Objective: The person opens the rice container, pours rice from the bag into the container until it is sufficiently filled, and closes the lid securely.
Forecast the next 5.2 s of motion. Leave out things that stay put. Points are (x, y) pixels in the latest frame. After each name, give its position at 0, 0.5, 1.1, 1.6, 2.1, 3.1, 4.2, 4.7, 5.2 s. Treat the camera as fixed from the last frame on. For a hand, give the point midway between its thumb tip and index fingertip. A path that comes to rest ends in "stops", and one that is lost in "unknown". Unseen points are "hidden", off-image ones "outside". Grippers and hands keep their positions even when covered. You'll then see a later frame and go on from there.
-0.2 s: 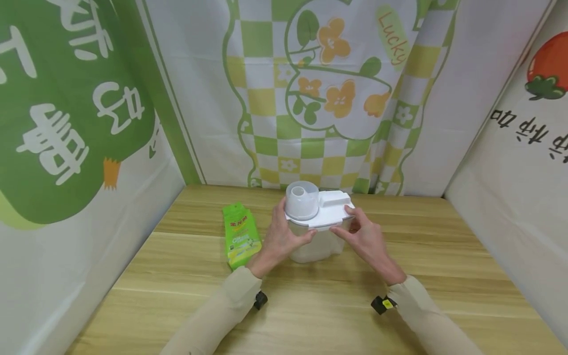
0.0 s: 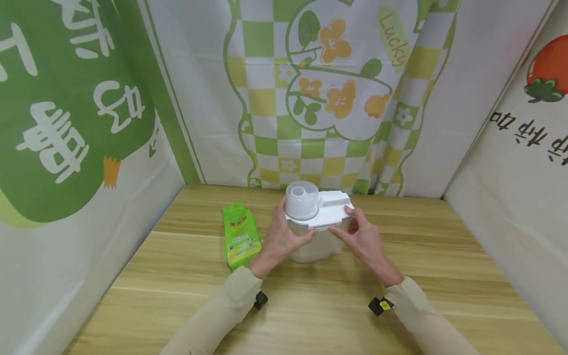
left hand: (294, 213) (293, 213) (294, 212) (292, 212) (291, 213) (288, 216) (282, 203) (283, 203) (292, 213)
right hand: (329, 220) (327, 220) (327, 220) (334, 217) (347, 212) (338, 204) (338, 211) (334, 215) (332, 219)

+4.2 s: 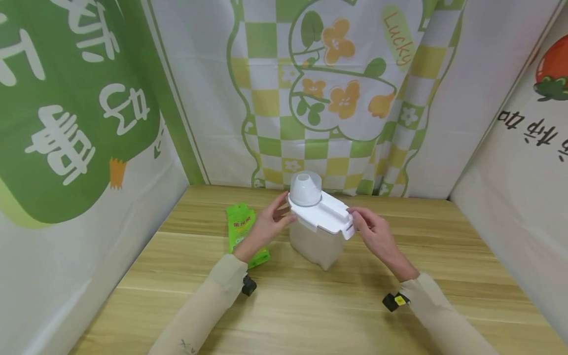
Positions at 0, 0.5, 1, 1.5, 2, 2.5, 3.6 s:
left hand: (285, 204) (286, 204) (295, 214) (315, 226) (321, 228) stops

